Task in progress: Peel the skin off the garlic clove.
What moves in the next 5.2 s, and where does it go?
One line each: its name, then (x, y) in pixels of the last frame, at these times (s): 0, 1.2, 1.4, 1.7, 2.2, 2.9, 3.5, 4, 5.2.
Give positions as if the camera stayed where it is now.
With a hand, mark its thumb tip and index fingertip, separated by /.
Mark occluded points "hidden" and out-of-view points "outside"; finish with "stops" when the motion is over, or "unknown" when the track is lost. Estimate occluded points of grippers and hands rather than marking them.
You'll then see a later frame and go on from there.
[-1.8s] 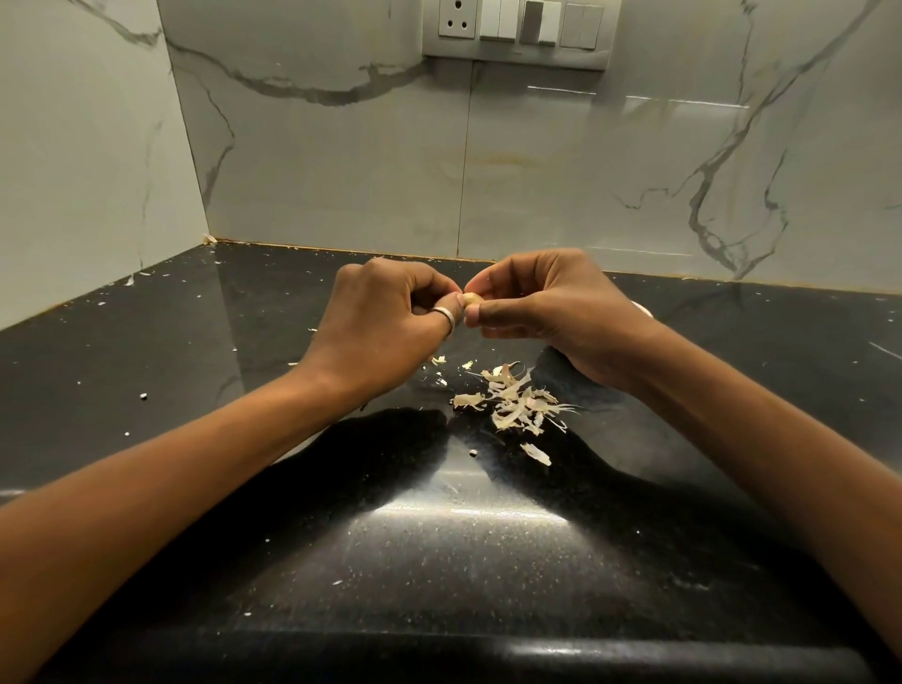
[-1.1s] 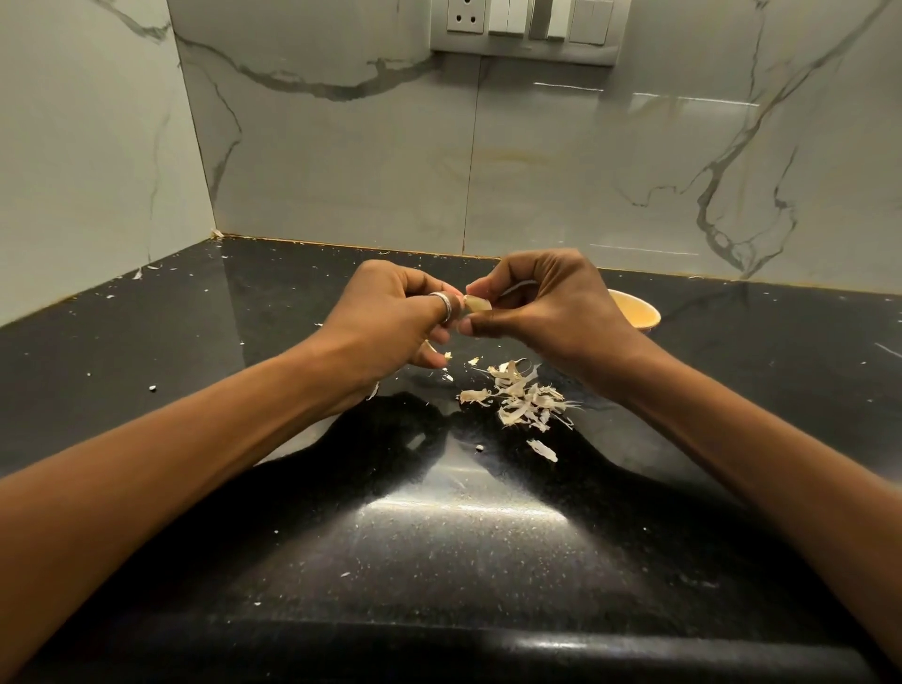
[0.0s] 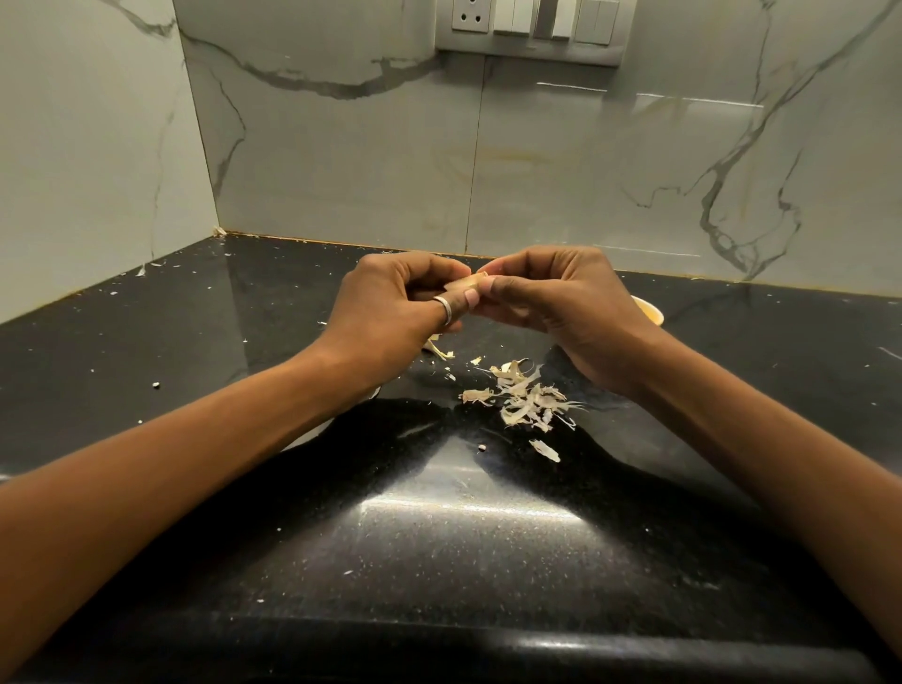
right hand: (484, 293)/(480, 285) (487, 305)/(484, 324) (484, 307)/(489, 327) (483, 305)/(492, 323) (482, 306)/(476, 317) (485, 306)/(481, 336) (470, 294)/(490, 346) (494, 297)/(481, 325) (482, 300)/(483, 309)

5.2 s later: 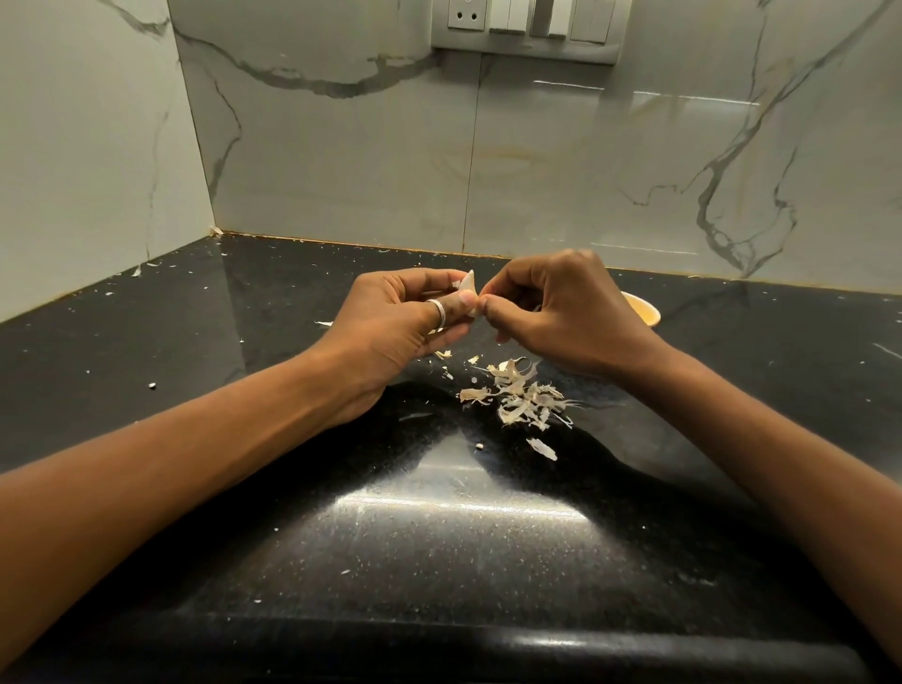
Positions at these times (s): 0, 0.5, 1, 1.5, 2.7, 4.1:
garlic clove: (469, 290) (472, 297) (472, 296) (474, 302) (479, 306) (465, 293)
left hand: (470, 302)/(471, 285) (470, 305)/(475, 290) (472, 310)/(474, 292) (473, 311)/(477, 294) (476, 314)/(486, 301) (460, 298)/(474, 269)
right hand: (479, 299)/(480, 308) (481, 302)/(484, 313) (480, 306)/(481, 315) (486, 308)/(481, 323) (493, 296)/(489, 308) (508, 300)/(503, 298)

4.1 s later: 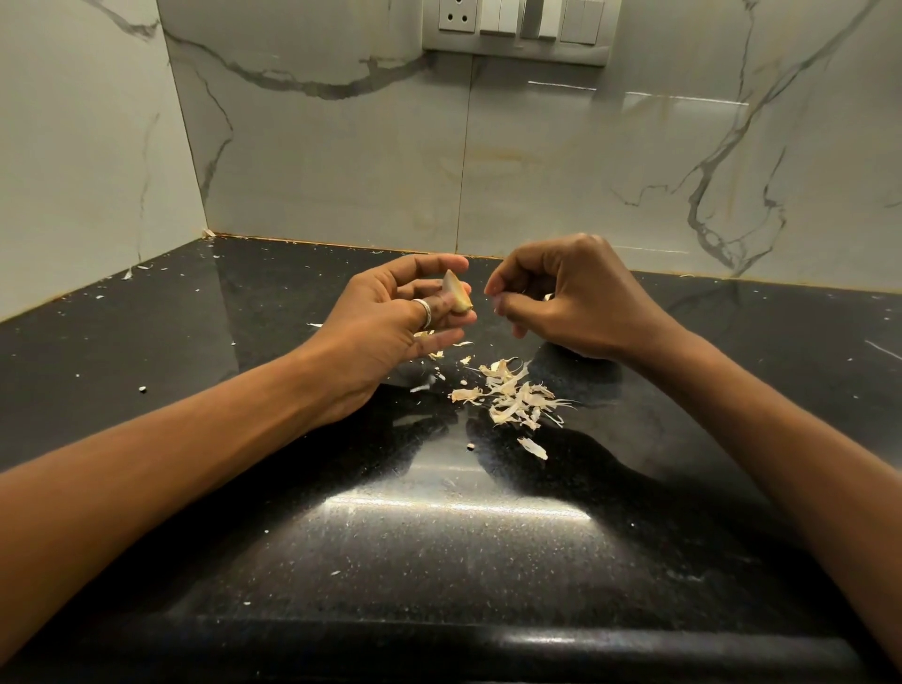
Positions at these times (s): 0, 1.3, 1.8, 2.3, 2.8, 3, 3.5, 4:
narrow strip of garlic skin: hidden hidden hidden hidden (493, 248) (486, 273) (491, 306) (487, 368)
left hand: (452, 299)/(466, 269) (457, 297)/(459, 281) (459, 302)/(462, 287) (465, 308)/(471, 291) (461, 313)/(470, 300) (460, 305)/(463, 290) (449, 300)/(455, 281) (452, 290)/(458, 279)
right hand: (499, 300)/(494, 298) (468, 296)/(473, 302) (468, 299)/(475, 309) (466, 289)/(487, 301) (508, 260)/(509, 269) (504, 282)/(506, 292) (509, 318)/(501, 320) (487, 297)/(492, 311)

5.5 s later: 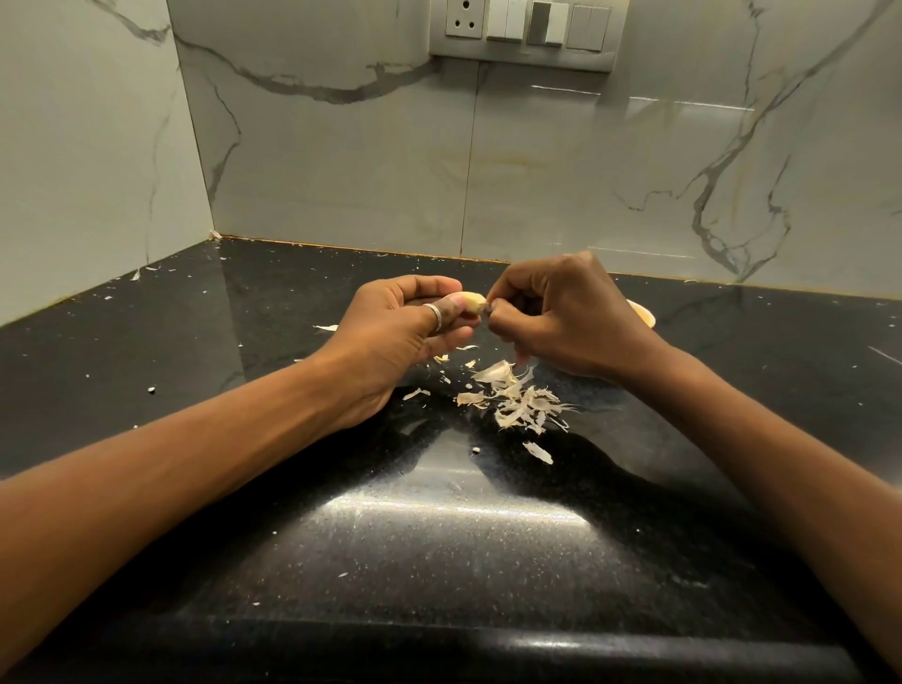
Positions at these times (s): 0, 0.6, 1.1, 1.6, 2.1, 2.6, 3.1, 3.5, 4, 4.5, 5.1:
broad piece of garlic skin: hidden hidden (478, 300) (492, 282) (507, 272) (495, 307) (480, 376) stops
left hand: (461, 305)/(460, 294) (474, 318)/(468, 300) (464, 330)/(467, 298) (465, 336)/(475, 290) (475, 333)/(490, 293) (470, 317)/(460, 279) (479, 325)/(471, 281) (486, 330)/(477, 293) (484, 326)/(479, 306) (483, 325)/(483, 304) (470, 305)/(472, 279)
right hand: (484, 302)/(489, 321) (478, 309)/(481, 322) (493, 297)/(491, 309) (515, 272)/(513, 284) (527, 261)/(531, 276) (514, 293)/(513, 308) (504, 317)/(510, 325) (481, 308)/(483, 313) (488, 306)/(487, 319) (481, 304)/(488, 319) (469, 309)/(484, 302)

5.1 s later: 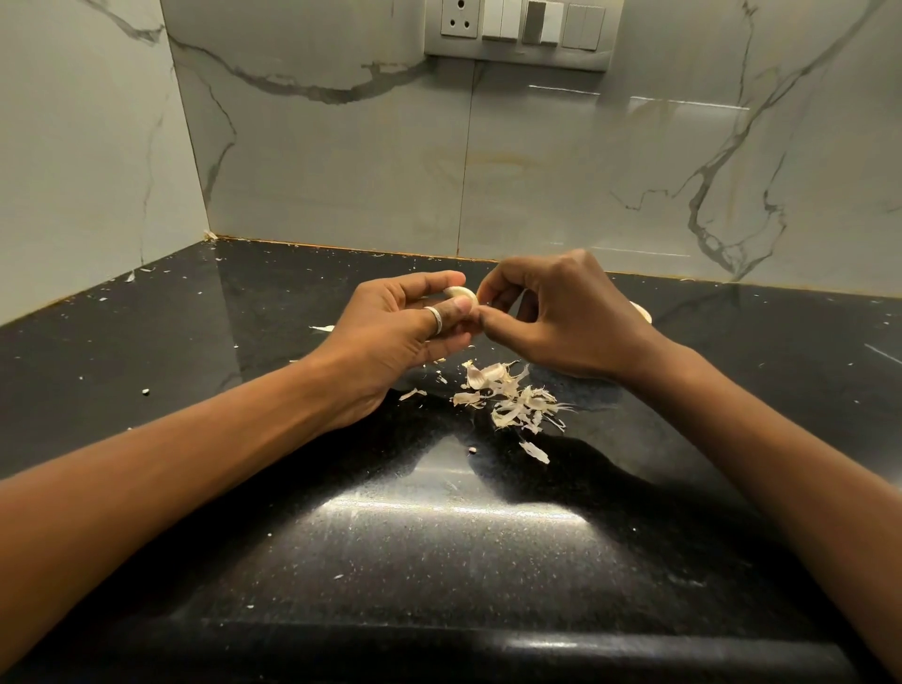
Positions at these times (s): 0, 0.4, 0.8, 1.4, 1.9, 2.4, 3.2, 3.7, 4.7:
garlic clove: (464, 296) (466, 297) (469, 299) (475, 304) (477, 301) (482, 305) (472, 306) (475, 303) (482, 315)
left hand: (466, 304)/(468, 279) (475, 311)/(479, 278) (477, 315)/(469, 288) (481, 322)/(481, 313) (481, 321)/(488, 306) (485, 324)/(491, 313) (470, 310)/(477, 306) (477, 314)/(486, 306) (488, 324)/(494, 311)
right hand: (465, 308)/(480, 302) (484, 300)/(484, 310) (470, 302)/(485, 311) (498, 279)/(500, 287) (481, 298)/(486, 305) (492, 290)/(492, 302) (505, 291)/(479, 295) (486, 295)/(478, 295) (485, 296)/(482, 293)

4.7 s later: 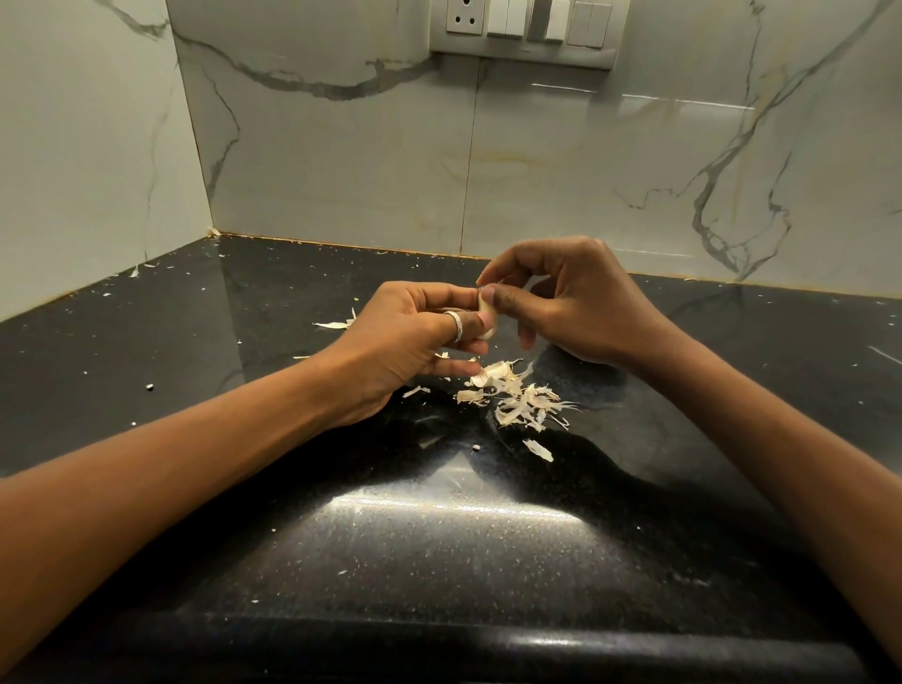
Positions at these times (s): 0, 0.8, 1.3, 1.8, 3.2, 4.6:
garlic clove: (486, 313) (491, 318) (467, 302) (458, 299) (469, 302) (473, 293)
left hand: (492, 322)/(498, 309) (492, 327)/(499, 313) (466, 307)/(473, 268) (455, 299)/(470, 278) (467, 294)/(474, 280) (475, 307)/(485, 277)
right hand: (489, 294)/(486, 291) (492, 290)/(492, 294) (502, 276)/(507, 288) (495, 320)/(500, 331) (477, 299)/(481, 306) (483, 293)/(483, 305)

